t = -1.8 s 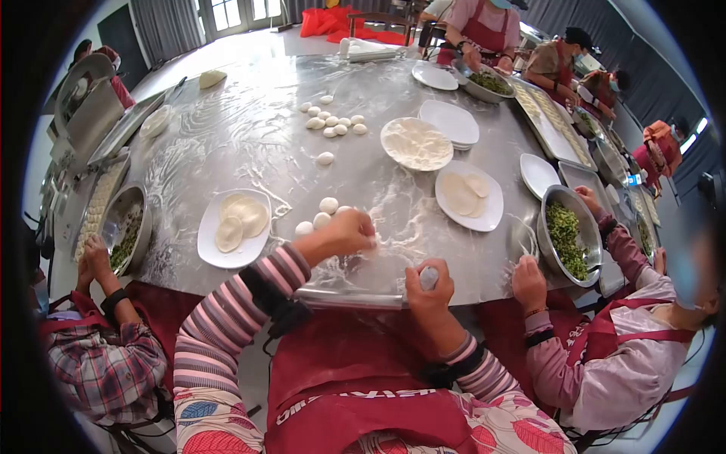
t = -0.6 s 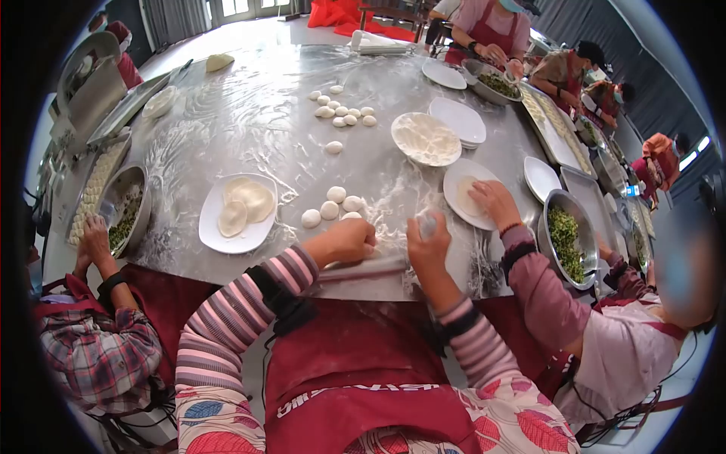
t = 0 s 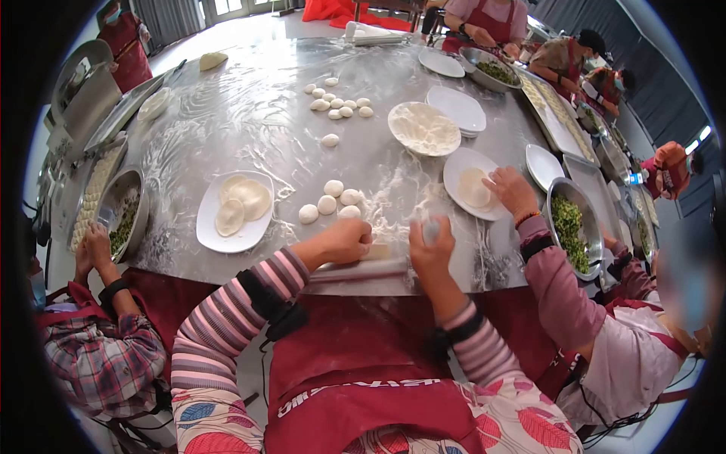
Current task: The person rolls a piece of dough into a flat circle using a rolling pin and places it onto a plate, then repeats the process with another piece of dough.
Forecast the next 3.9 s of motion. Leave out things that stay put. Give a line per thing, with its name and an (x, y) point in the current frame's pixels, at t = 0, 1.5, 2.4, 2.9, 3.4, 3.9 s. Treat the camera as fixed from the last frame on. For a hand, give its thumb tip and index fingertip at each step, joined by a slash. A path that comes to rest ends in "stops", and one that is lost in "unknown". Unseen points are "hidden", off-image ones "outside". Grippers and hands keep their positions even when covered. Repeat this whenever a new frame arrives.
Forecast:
rolling pin with upright handle: (365, 270) (368, 257) (383, 284) (376, 286) (360, 290) (366, 267)
piece of white dough: (378, 252) (376, 237) (404, 231) (480, 189) stops
piece of white dough: (349, 213) (349, 213) (350, 219) (351, 222) (360, 227) (370, 247)
left hand: (369, 251)/(365, 248) (369, 242)/(361, 242) (424, 219)/(418, 214) (353, 207)/(356, 193) (360, 220)/(359, 210) (369, 245)/(370, 242)
right hand: (414, 222)/(427, 221) (407, 200)/(420, 197) (421, 253)/(436, 251) (419, 253)/(433, 252) (419, 258)/(434, 257) (410, 216)/(423, 213)

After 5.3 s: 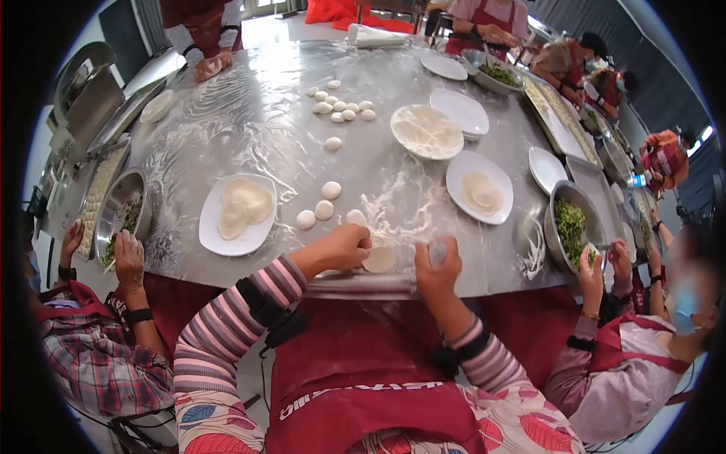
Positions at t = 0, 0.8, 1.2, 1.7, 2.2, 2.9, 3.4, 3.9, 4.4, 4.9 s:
rolling pin with upright handle: (365, 285) (367, 288) (367, 288) (366, 289) (386, 290) (369, 291) (368, 271) (364, 257) (365, 286) (366, 281)
piece of white dough: (379, 259) (377, 256) (375, 261) (374, 263) (414, 236) (483, 190) stops
piece of white dough: (356, 218) (356, 218) (356, 218) (356, 218) (362, 233) (369, 253) (377, 253) (375, 240) (374, 255) (378, 258)
left hand: (366, 255)/(365, 252) (370, 250)/(367, 246) (366, 244)/(366, 243) (364, 250)/(365, 249) (421, 220)/(414, 218) (367, 245)/(362, 240) (372, 251)/(371, 248) (379, 240)/(370, 235) (365, 244)/(363, 240) (369, 250)/(368, 248)
right hand: (418, 244)/(433, 240) (419, 240)/(433, 236) (419, 245)/(433, 242) (419, 245)/(433, 243) (421, 260)/(436, 257) (420, 253)/(435, 250) (414, 219)/(428, 215) (406, 201)/(421, 198) (415, 233)/(429, 230) (418, 235)/(433, 231)

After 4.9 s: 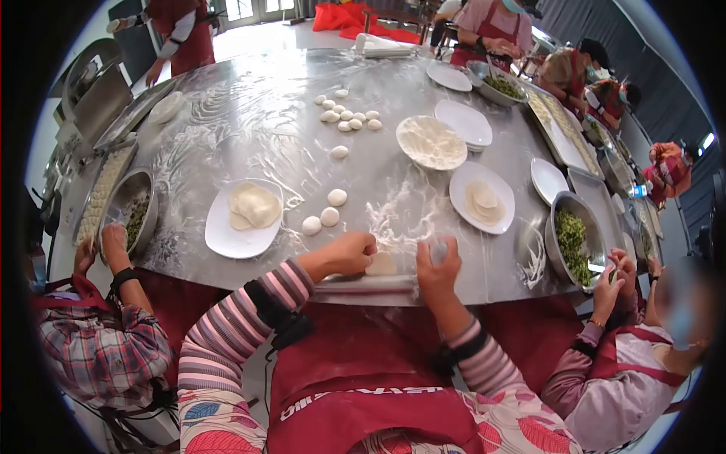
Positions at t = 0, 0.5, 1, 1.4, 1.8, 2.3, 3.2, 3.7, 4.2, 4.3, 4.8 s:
rolling pin with upright handle: (369, 286) (374, 269) (376, 265) (373, 260) (360, 295) (362, 291) (372, 283) (378, 268) (372, 266) (370, 281) (369, 282)
piece of white dough: (381, 264) (386, 251) (389, 248) (382, 242) (327, 244) (257, 211) stops
piece of white dough: (311, 225) (311, 225) (311, 225) (311, 225) (328, 238) (353, 256) (377, 261) (387, 251) (385, 247) (377, 263) (379, 263)
left hand: (372, 256)/(371, 254) (376, 253)/(377, 248) (383, 248)/(382, 244) (378, 243)/(375, 241) (319, 240)/(317, 233) (348, 243)/(344, 238) (373, 257)/(370, 253) (379, 252)/(378, 252) (378, 251)/(375, 248) (375, 259)/(371, 256) (368, 256)/(366, 254)
right hand: (421, 243)/(435, 239) (414, 217)/(429, 213) (412, 211)/(426, 207) (413, 212)/(426, 208) (423, 258)/(436, 257) (421, 255)/(434, 252) (420, 238)/(434, 235) (417, 220)/(430, 217) (411, 212)/(425, 210) (420, 237)/(433, 234) (421, 239)/(435, 236)

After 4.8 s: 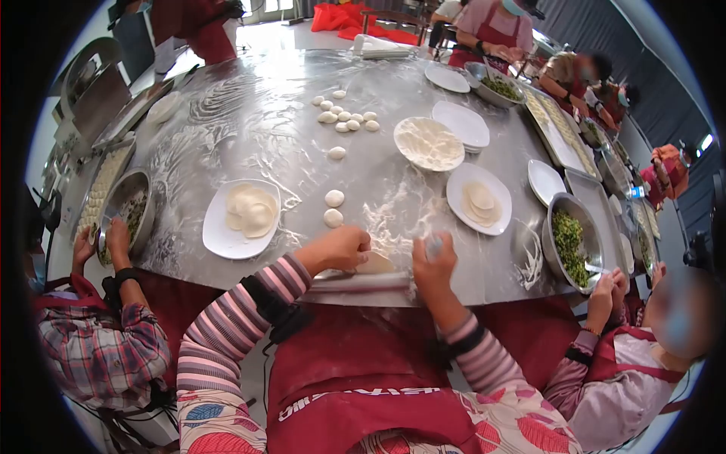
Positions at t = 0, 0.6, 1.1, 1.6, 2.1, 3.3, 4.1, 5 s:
rolling pin with upright handle: (365, 283) (365, 280) (373, 265) (370, 260) (349, 296) (367, 290) (368, 281) (365, 282)
piece of white dough: (375, 263) (376, 259) (382, 248) (375, 244) (277, 216) (248, 209) stops
piece of white dough: (334, 217) (334, 217) (334, 217) (334, 217) (334, 217) (371, 264) (373, 263) (377, 260)
left hand: (364, 256)/(362, 254) (367, 259)/(364, 259) (375, 248)/(374, 241) (369, 248)/(365, 248) (271, 212)/(266, 199) (365, 249)/(362, 246) (370, 252)/(369, 248) (368, 252)/(366, 252)
right hand: (417, 239)/(431, 236) (414, 235)/(430, 232) (410, 214)/(424, 212) (409, 214)/(423, 209) (419, 259)/(432, 259) (417, 245)/(430, 242) (416, 238)/(429, 235) (414, 237)/(430, 233)

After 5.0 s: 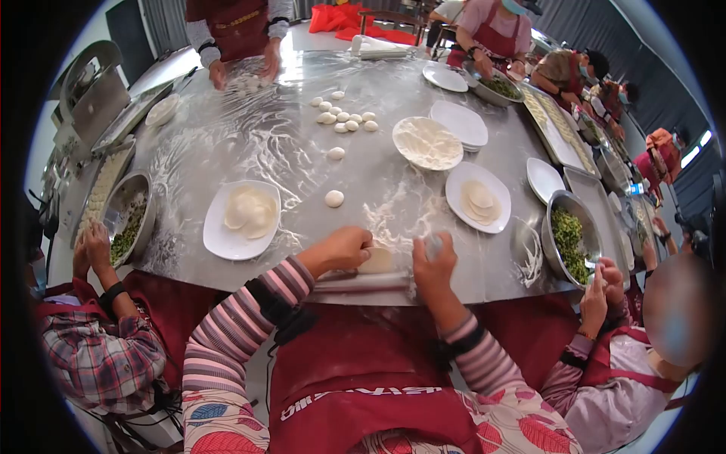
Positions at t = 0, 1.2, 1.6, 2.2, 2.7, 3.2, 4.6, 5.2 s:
rolling pin with upright handle: (366, 283) (372, 256) (355, 295) (355, 284) (358, 251) (357, 238) (357, 295) (372, 297)
piece of white dough: (378, 260) (379, 240) (342, 253) (251, 212) stops
piece of white dough: (334, 199) (334, 199) (334, 199) (334, 199) (334, 199) (334, 199) (334, 199) (376, 256)
bunch of small dough balls: (343, 117) (343, 117) (343, 117) (343, 117) (346, 119) (357, 139) (363, 198) (363, 198)
left hand: (369, 253)/(366, 252) (377, 245)/(372, 243) (340, 249)/(338, 245) (295, 139)/(283, 134) (335, 101)/(323, 88) (374, 124)/(380, 115) (322, 242)/(314, 229) (375, 251)/(377, 246)
right hand: (415, 237)/(430, 233) (408, 204)/(421, 200) (421, 258)/(433, 257) (416, 250)/(427, 246) (410, 247)/(417, 235) (407, 244)/(409, 228) (417, 264)/(427, 261) (417, 263)/(426, 266)

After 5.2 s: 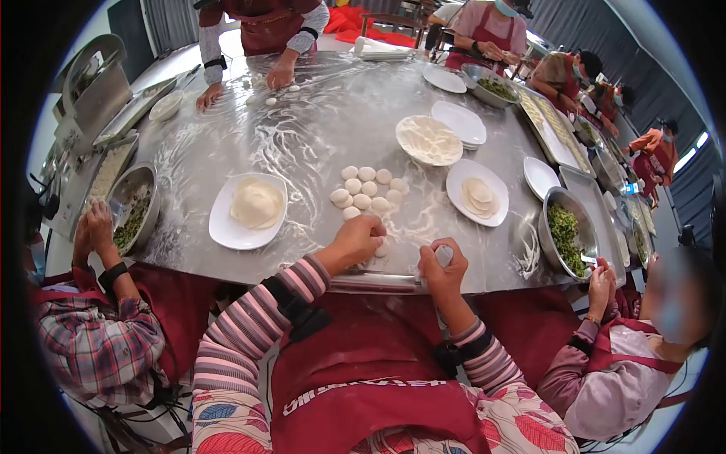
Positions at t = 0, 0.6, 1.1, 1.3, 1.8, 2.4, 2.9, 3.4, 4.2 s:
rolling pin with upright handle: (379, 283) (381, 269) (380, 265) (377, 266) (373, 282) (376, 261) (378, 256) (382, 256) (356, 283)
piece of white dough: (380, 247) (374, 255) (380, 250) (382, 248) (377, 261) (386, 248) (389, 240) (390, 240) (327, 227)
left hand: (380, 241)/(382, 236) (368, 247)/(364, 245) (375, 251)/(371, 249) (377, 247)/(372, 245) (370, 249)/(367, 246) (376, 246)/(374, 243) (381, 239)/(376, 239) (383, 239)/(378, 236) (325, 223)/(319, 214)
right hand: (422, 249)/(430, 252) (419, 231)/(431, 232) (418, 219)/(430, 220) (419, 219)/(431, 218) (422, 241)/(433, 240) (417, 216)/(430, 215) (415, 208)/(429, 205) (414, 209)/(427, 206) (424, 253)/(435, 255)

